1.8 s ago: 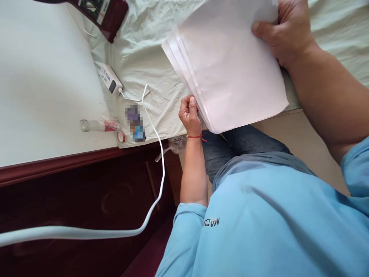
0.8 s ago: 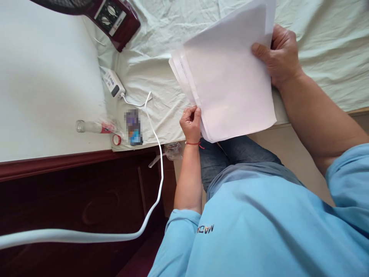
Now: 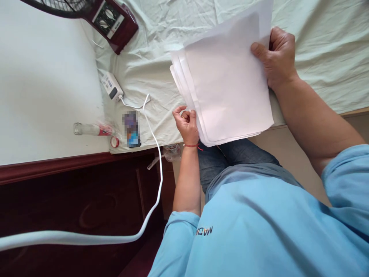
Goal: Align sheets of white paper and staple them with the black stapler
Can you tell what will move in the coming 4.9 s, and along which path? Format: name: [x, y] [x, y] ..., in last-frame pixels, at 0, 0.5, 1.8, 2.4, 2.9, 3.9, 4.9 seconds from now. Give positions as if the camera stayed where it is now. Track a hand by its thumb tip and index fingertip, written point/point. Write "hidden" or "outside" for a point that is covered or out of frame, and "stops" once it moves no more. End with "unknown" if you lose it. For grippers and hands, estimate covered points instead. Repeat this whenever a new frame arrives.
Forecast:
stack of white paper sheets: [226, 80] [226, 81] [225, 86] [226, 87] [227, 88] [219, 84] [239, 68]
left hand: [193, 109]/[185, 108] [191, 110]/[193, 112] [202, 111]/[197, 121] [203, 111]/[197, 121] [205, 112]/[198, 122] [202, 109]/[193, 124] [177, 110]/[176, 106]
right hand: [248, 49]/[259, 48] [245, 50]/[254, 49] [244, 42]/[264, 54] [254, 47]/[267, 52] [250, 46]/[266, 52] [241, 54]/[241, 70] [264, 103]/[268, 87]

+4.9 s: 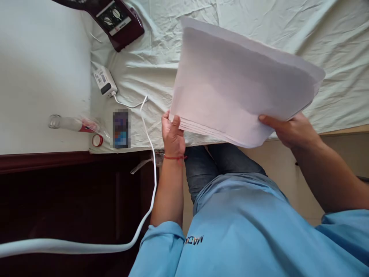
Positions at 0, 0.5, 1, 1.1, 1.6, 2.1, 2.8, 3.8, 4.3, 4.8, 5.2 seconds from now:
stack of white paper sheets: [239, 85] [223, 94] [230, 87] [230, 86] [224, 99] [255, 146] [257, 138] [255, 141] [259, 138] [215, 89] [220, 94]
left hand: [178, 115]/[175, 110] [190, 120]/[183, 112] [191, 118]/[184, 107] [191, 119]/[184, 107] [191, 116]/[192, 119] [224, 140]/[210, 151] [197, 113]/[194, 104] [197, 116]/[206, 101] [203, 116]/[196, 99] [200, 119]/[193, 133] [198, 119]/[197, 126]
right hand: [258, 118]/[261, 104] [255, 110]/[256, 96] [254, 103]/[259, 88] [253, 103]/[259, 85] [251, 106]/[252, 104] [255, 129]/[256, 122] [249, 108]/[254, 106] [255, 114]/[256, 115] [267, 121]/[269, 123] [227, 74]/[230, 75] [238, 79]/[239, 75]

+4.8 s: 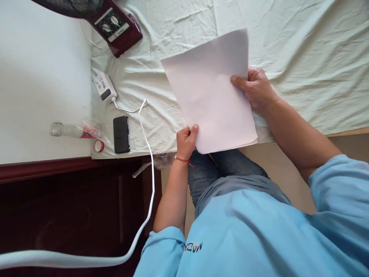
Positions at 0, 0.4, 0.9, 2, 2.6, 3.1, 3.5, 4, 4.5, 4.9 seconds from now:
stack of white paper sheets: [213, 94] [218, 99] [218, 99] [219, 98] [219, 102] [220, 102] [219, 103] [220, 103] [218, 105] [218, 106]
left hand: [199, 124]/[192, 138] [197, 124]/[197, 131] [187, 123]/[187, 134] unknown
right hand: [224, 79]/[228, 80] [236, 83]/[237, 78] [242, 78]/[242, 70] [249, 70]/[251, 74] [243, 71]/[249, 77] [247, 69]/[250, 76] [244, 70]/[249, 79] [249, 70]/[253, 76] [243, 75]/[248, 80] [238, 74]/[249, 80]

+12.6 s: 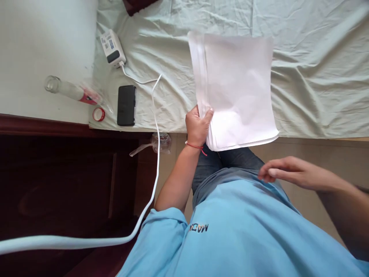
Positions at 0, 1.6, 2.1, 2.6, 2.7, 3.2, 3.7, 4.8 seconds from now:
stack of white paper sheets: [236, 92] [249, 81] [249, 107] [251, 100] [248, 88] [265, 135] [276, 144] [274, 134]
left hand: [213, 109]/[212, 107] [207, 101]/[200, 96] unknown
right hand: [263, 171]/[258, 174] [282, 95]/[288, 96] [288, 103]/[276, 98] [282, 89]/[280, 88] [283, 91]/[278, 91] [288, 134]/[280, 120] [271, 119]/[276, 122] [282, 116]/[284, 120]

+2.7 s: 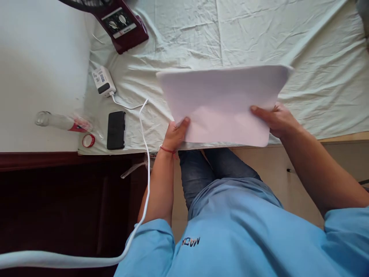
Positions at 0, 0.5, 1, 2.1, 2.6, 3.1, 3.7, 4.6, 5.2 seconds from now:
stack of white paper sheets: [224, 106] [243, 146] [256, 152] [254, 143] [251, 141] [222, 99] [221, 110] stops
left hand: [188, 116]/[191, 118] [221, 147]/[209, 157] [193, 118]/[194, 115] [198, 122]/[210, 107] [205, 124]/[207, 105] [183, 118]/[197, 126] [194, 121]/[190, 131] [191, 120]/[195, 125] [197, 124]/[189, 129]
right hand: [250, 107]/[250, 106] [261, 143]/[255, 130] [247, 130]/[252, 132] [258, 127]/[259, 130] [257, 131]/[261, 134] [235, 94]/[238, 95] [232, 92]/[238, 90] [238, 86]/[239, 83] [246, 86]/[244, 80]

